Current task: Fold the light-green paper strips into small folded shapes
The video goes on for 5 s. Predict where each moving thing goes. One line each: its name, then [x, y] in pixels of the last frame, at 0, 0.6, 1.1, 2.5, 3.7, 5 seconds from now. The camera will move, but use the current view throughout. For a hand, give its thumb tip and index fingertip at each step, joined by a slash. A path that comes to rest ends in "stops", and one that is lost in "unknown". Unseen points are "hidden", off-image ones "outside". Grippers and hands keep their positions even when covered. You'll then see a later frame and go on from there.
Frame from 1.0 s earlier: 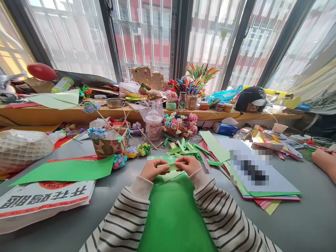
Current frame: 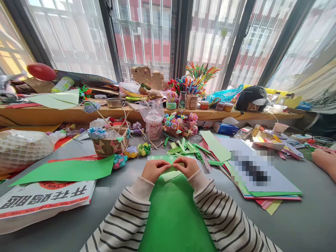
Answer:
light-green paper strip: [171, 167] [171, 164] [172, 164] [173, 161] [173, 158] [178, 157]
left hand: [172, 166]/[172, 167] [168, 163]/[168, 164] [167, 162]/[166, 164] [164, 160]/[164, 161] [161, 160]/[162, 158] [165, 159]/[167, 159]
right hand: [173, 165]/[173, 165] [177, 159]/[178, 157] [179, 158]/[180, 160] [179, 157]/[180, 158] [187, 155]/[187, 156] [181, 156]/[180, 157]

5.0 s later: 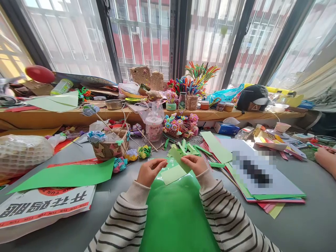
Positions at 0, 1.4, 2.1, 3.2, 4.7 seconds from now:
light-green paper strip: [179, 160] [177, 181] [177, 183] [176, 181] [176, 178]
left hand: [166, 163]/[167, 162] [177, 173]/[174, 176] [178, 175]/[177, 177] [178, 175]/[178, 176] [176, 171]/[175, 173]
right hand: [182, 159]/[181, 160] [175, 165]/[176, 168] [172, 168]/[178, 172] [174, 165]/[177, 169] [174, 167]/[177, 167]

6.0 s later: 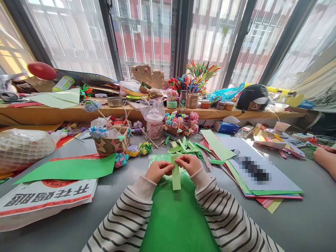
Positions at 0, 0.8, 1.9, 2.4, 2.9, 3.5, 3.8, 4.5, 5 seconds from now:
light-green paper strip: [176, 173] [176, 169] [176, 168] [174, 166] [175, 171] [175, 173] [175, 174] [175, 173] [174, 170]
left hand: [176, 167]/[176, 168] [176, 167]/[175, 168] [176, 167]/[174, 169] [174, 164]/[172, 164] [172, 162]/[170, 162] [173, 163]/[170, 164] [171, 162]/[168, 162] stops

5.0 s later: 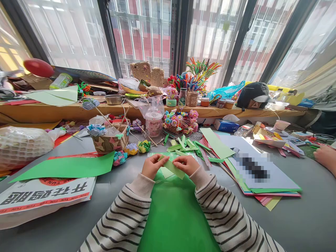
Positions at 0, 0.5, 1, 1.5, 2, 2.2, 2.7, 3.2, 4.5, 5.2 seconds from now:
light-green paper strip: [173, 168] [172, 167] [173, 167] [170, 164] [170, 160] [165, 156] [168, 158] [166, 159] [172, 174] [172, 175]
right hand: [174, 164]/[171, 165] [171, 165]/[174, 169] [173, 164]/[174, 167] [175, 162]/[173, 165] [176, 159]/[175, 162] [177, 159]/[176, 161] [169, 168]/[170, 156] [172, 161]/[169, 158] [175, 158]/[175, 156] [174, 161]/[170, 159]

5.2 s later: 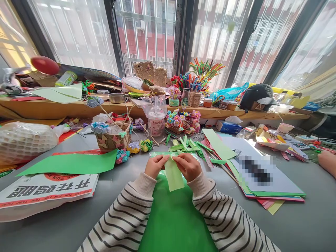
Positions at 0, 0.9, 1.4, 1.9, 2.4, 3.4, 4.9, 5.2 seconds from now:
light-green paper strip: [174, 174] [173, 175] [173, 178] [173, 179] [172, 181] [172, 179] [173, 150] [173, 150]
left hand: [170, 156]/[170, 160] [171, 158]/[169, 161] [174, 162]/[174, 163] [176, 166]/[171, 157] [176, 167]/[171, 157] [175, 165]/[169, 155] [171, 156]/[169, 158] [172, 159]/[170, 160]
right hand: [177, 161]/[172, 158] [176, 159]/[175, 161] [175, 162]/[177, 166] [175, 162]/[177, 165] [178, 155]/[180, 165] [176, 164]/[182, 169] [176, 159]/[177, 161] [177, 158]/[177, 160]

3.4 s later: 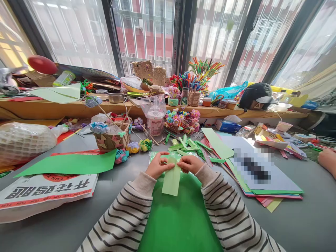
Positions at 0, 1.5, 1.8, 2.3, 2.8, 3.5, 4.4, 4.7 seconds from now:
light-green paper strip: [172, 178] [173, 149] [172, 149] [172, 148] [176, 148] [173, 150] [171, 146] [171, 147]
left hand: [175, 164]/[169, 154] [170, 156]/[168, 157] [172, 158]/[169, 160] [172, 158]/[169, 161] [174, 160]/[173, 160] [175, 163]/[169, 156] stops
right hand: [176, 164]/[182, 169] [175, 158]/[176, 161] [176, 157]/[176, 159] [174, 164]/[172, 162] [175, 159]/[175, 160] [175, 159]/[175, 160] [174, 157]/[176, 150] [174, 157]/[174, 160]

